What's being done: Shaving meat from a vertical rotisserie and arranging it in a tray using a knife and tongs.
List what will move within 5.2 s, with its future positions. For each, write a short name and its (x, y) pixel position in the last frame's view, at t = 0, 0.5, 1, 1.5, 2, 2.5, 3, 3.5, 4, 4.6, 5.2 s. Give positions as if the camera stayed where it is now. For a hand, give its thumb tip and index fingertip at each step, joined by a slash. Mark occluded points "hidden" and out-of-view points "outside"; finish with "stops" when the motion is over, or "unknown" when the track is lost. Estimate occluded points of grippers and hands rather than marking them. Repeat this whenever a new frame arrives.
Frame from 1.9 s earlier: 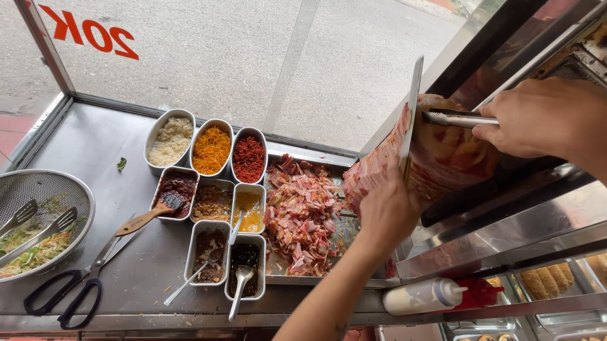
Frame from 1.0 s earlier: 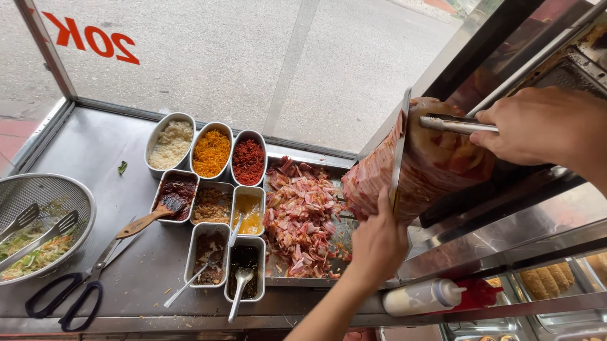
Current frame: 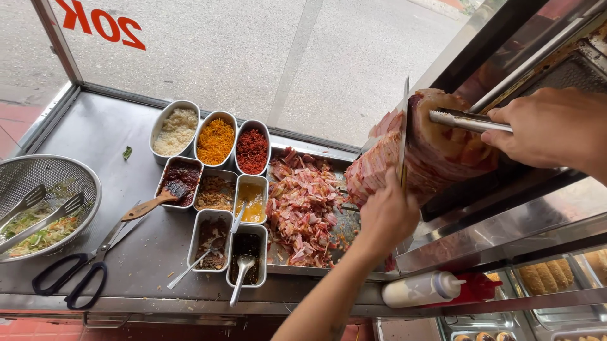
long carving knife: (404, 137) (404, 127) (393, 153) (381, 180) (381, 164) (377, 159) (367, 179) (360, 185) (362, 173) (353, 202) (337, 212)
steel tongs with serrated tips: (471, 121) (473, 123) (470, 126) (467, 126) (471, 129) (470, 131) (473, 133) (477, 136) (487, 136) (484, 140) (497, 146)
left hand: (406, 194)/(390, 173) (410, 180)/(396, 178) (398, 209)/(380, 183) (380, 241)/(361, 215) (380, 209)/(368, 204) (373, 198)/(361, 197) (360, 229)/(347, 219) (356, 234)/(339, 218) (357, 211)/(350, 209) (352, 246)/(333, 224) (333, 246)/(322, 243)
right hand: (489, 132)/(502, 124) (490, 135)/(505, 121) (487, 139)/(500, 124) (485, 142)/(498, 124) (492, 144)/(503, 133) (489, 146)/(501, 132) (494, 147)/(502, 137) (501, 153)/(502, 132) (509, 152)/(505, 141) (506, 158)/(507, 149) (517, 167)/(515, 160)

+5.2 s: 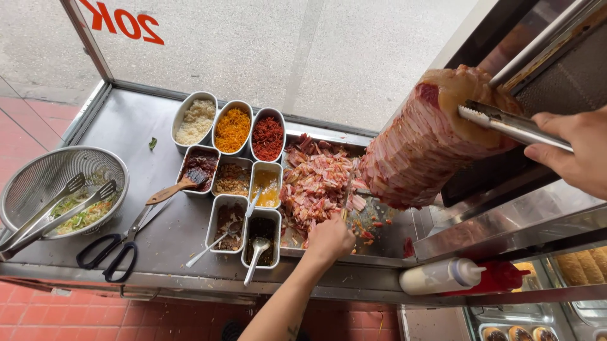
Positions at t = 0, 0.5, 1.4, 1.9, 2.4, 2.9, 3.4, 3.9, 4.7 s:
long carving knife: (347, 197) (417, 107) (413, 130) (412, 120) (419, 94) (419, 93) (414, 114) (409, 138) (408, 121)
steel tongs with serrated tips: (512, 126) (480, 87) (471, 86) (469, 86) (470, 88) (471, 89) (470, 91) (469, 90) (476, 94)
left hand: (342, 230)/(333, 227) (413, 178)/(387, 154) (405, 205)/(384, 172) (408, 189)/(393, 160) (415, 156)/(406, 149) (417, 156)/(406, 153) (413, 183)/(397, 157) (407, 208)/(390, 178) (405, 186)/(392, 167)
right hand: (533, 147)/(532, 140) (499, 99)/(517, 81) (479, 96)/(497, 80) (477, 99)/(497, 81) (482, 102)/(501, 87) (482, 103)/(500, 80) (482, 106)/(498, 90) (484, 106)/(502, 90) (490, 111)/(506, 90)

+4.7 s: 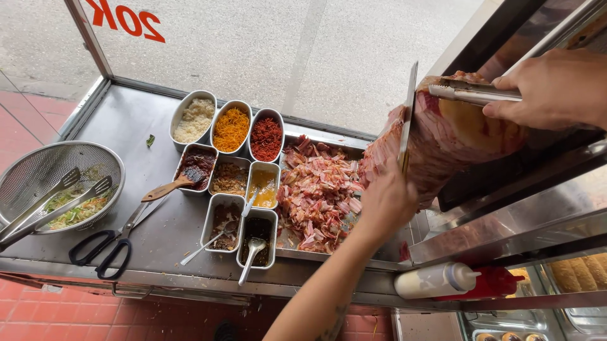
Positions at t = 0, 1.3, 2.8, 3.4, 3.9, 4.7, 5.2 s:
long carving knife: (408, 118) (386, 156) (371, 153) (366, 177) (360, 172) (401, 154) (396, 139)
steel tongs with serrated tips: (476, 93) (478, 100) (482, 102) (478, 104) (479, 102) (517, 115) (475, 99)
layered meat stack on a spit: (446, 137) (441, 134) (437, 132) (441, 136) (441, 133) (435, 143) (432, 140)
left hand: (404, 184)/(392, 164) (380, 213)/(364, 189) (369, 198)/(355, 188) (365, 228)/(345, 201) (362, 206)/(351, 201) (395, 219)/(382, 188) (393, 200)/(380, 173)
right hand: (490, 110)/(507, 90) (496, 118)/(507, 92) (500, 123)/(511, 92) (494, 125)/(509, 97) (495, 121)/(512, 94) (541, 137)/(531, 111) (491, 120)/(506, 105)

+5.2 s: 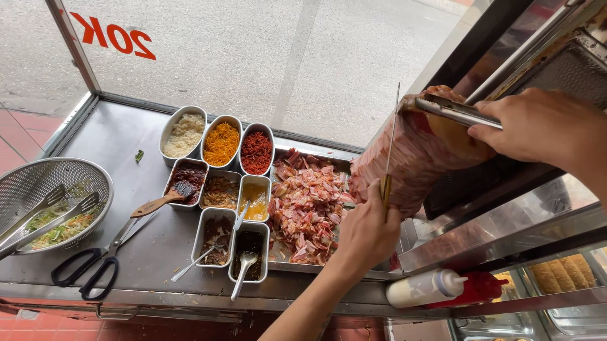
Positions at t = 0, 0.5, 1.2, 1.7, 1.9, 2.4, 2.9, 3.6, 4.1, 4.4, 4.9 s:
long carving knife: (391, 150) (413, 129) (413, 107) (407, 107) (400, 150) (394, 144) (388, 144) (381, 164) (377, 159) (370, 177) (368, 164)
steel tongs with serrated tips: (461, 113) (464, 109) (460, 100) (455, 103) (455, 105) (461, 106) (466, 110) (464, 112) (462, 115) stops
left hand: (390, 208)/(376, 182) (414, 203)/(387, 171) (416, 178)/(393, 148) (411, 169)/(396, 160) (402, 221)/(380, 189) (397, 205)/(376, 179) (394, 196)/(375, 179) (384, 221)/(362, 195) (381, 207)/(361, 191) (373, 228)/(354, 209) (371, 208)/(358, 203)
right hand: (477, 132)/(489, 118) (479, 125)/(491, 105) (472, 114)/(487, 105) (469, 115)/(484, 103) (468, 116)/(482, 102) (473, 122)/(481, 105) (481, 126)/(489, 107) (478, 131)/(490, 109) (475, 133)/(488, 107) stops

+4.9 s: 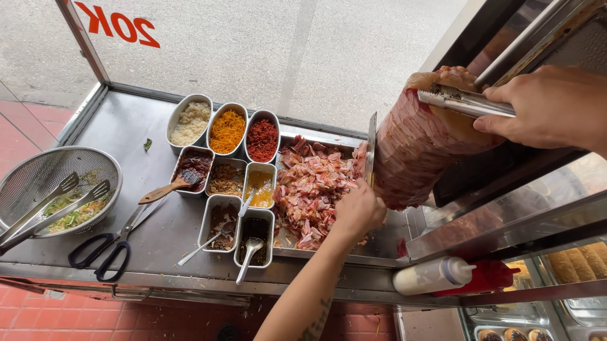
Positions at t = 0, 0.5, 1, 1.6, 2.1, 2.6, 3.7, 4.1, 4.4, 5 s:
long carving knife: (370, 153) (367, 165) (355, 183) (353, 173) (329, 197) (350, 179) (406, 87) (416, 78) (414, 85) (409, 113)
steel tongs with serrated tips: (468, 102) (464, 102) (462, 103) (468, 107) (498, 133) (513, 108) (471, 90) (470, 91) stops
left hand: (373, 199)/(360, 193) (366, 210)/(357, 204) (355, 229)/(334, 209) (356, 216)/(343, 211) (329, 223)/(321, 218) (348, 212)/(343, 183) (391, 148)/(382, 145) (399, 138)/(395, 137) (406, 140)/(401, 147) (397, 173)/(391, 170)
right hand: (481, 123)/(498, 93) (478, 122)/(493, 96) (475, 123)/(492, 93) (483, 128)/(500, 100) (517, 156)/(514, 141) (532, 137)/(529, 114) (470, 102)/(484, 91) (469, 101)/(480, 89) (467, 103)/(480, 92) (470, 104)/(482, 111)

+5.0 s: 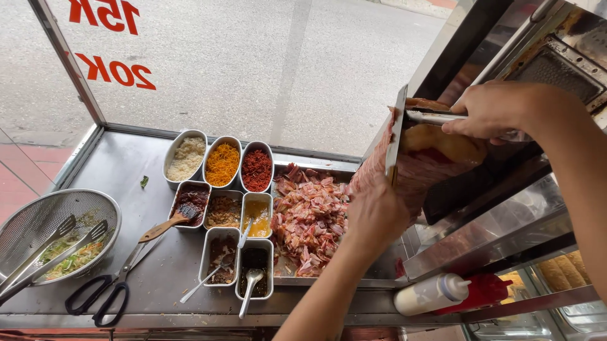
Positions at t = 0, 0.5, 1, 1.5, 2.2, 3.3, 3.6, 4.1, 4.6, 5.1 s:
long carving knife: (396, 137) (392, 146) (390, 149) (352, 184) (300, 228) (299, 216) (292, 206) (307, 242) stops
steel tongs with serrated tips: (446, 117) (443, 119) (446, 119) (454, 132) (525, 152) (377, 268) (367, 249) (328, 219) (274, 131) (304, 136)
left hand: (389, 195)/(383, 192) (393, 214)/(376, 198) (395, 213)/(384, 209) (353, 235)/(344, 230) (292, 238)/(285, 235) (290, 236)/(284, 241) (299, 237)/(293, 209) (323, 247)/(308, 226) (264, 136)/(263, 134) (291, 132)/(298, 129)
right hand: (451, 128)/(462, 132) (452, 131)/(463, 123) (455, 133)/(467, 126) (466, 148)/(480, 131) (536, 184)/(525, 155) (381, 288)/(382, 281) (376, 268)/(368, 263) (323, 230)/(309, 227) (327, 217)/(321, 216) (339, 242)/(334, 243)

